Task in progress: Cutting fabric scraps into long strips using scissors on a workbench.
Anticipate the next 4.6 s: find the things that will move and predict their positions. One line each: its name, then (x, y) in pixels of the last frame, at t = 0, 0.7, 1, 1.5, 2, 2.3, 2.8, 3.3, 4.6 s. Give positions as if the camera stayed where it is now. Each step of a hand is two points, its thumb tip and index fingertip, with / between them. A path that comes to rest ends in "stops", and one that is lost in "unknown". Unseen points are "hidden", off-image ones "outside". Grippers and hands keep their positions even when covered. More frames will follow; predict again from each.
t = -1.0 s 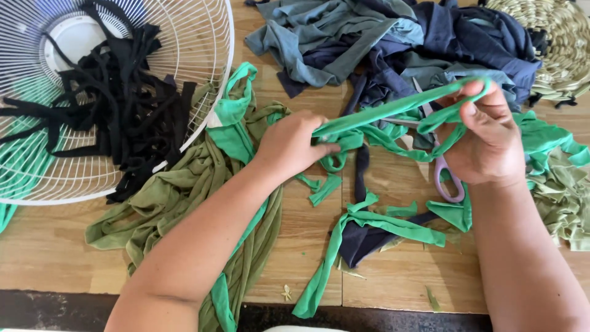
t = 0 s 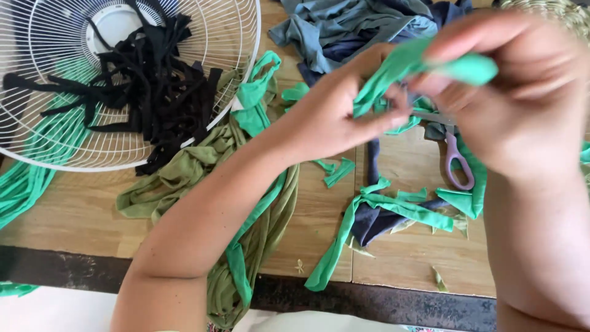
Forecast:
long green fabric strip: (401, 74) (254, 148) (276, 103) stops
olive fabric strip: (284, 198) (284, 198) (289, 191) (317, 131) (304, 141) (308, 130) stops
small green fabric scraps: (336, 171) (336, 171) (336, 171) (336, 171) (337, 156) (412, 165) hidden hidden hidden
narrow green fabric strip: (361, 201) (361, 201) (361, 201) (361, 201) (361, 201) (361, 201) (361, 201) (349, 182) (413, 183)
navy fabric strip: (371, 219) (371, 219) (371, 219) (371, 219) (371, 219) (371, 219) (371, 219) (372, 172) (376, 205)
purple-handled scissors: (452, 136) (452, 136) (452, 136) (452, 136) (452, 136) (452, 136) (452, 136) (452, 136) (501, 42)
left hand: (405, 120)/(416, 72) (247, 138)/(223, 133) (326, 140)/(330, 126) (332, 110)/(341, 100) (322, 114)/(312, 88) (337, 118)/(344, 118) (375, 185)/(393, 158) (360, 177)/(380, 146) (361, 164)/(368, 156)
right hand: (421, 80)/(445, 52) (308, 85)/(315, 33) (336, 142)/(334, 121) (381, 114)/(382, 99) (339, 185)/(330, 148) (436, 163)/(421, 160) (417, 177)/(405, 166) (410, 173)/(402, 166) (528, 50)/(535, 34)

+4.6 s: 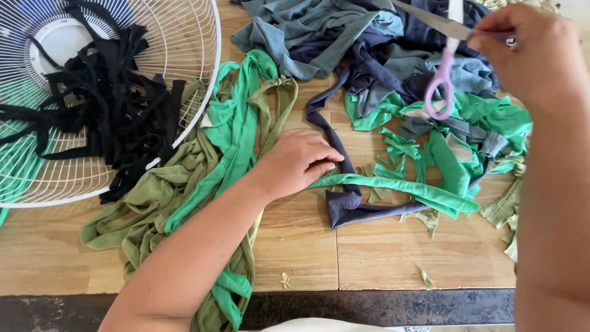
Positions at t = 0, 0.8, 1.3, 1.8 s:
narrow green fabric strip: (383, 183) (367, 182) stops
purple-handled scissors: (454, 37) (418, 50) stops
wide green fabric loop: (449, 166) (328, 126) (371, 102) (430, 68)
left hand: (332, 167)/(337, 159) (346, 150)/(314, 84) (324, 130)/(331, 118) (262, 96)/(269, 85)
right hand: (479, 43)/(484, 28) (343, 137)/(337, 130) (420, 65)/(422, 59) (487, 72)/(483, 56)

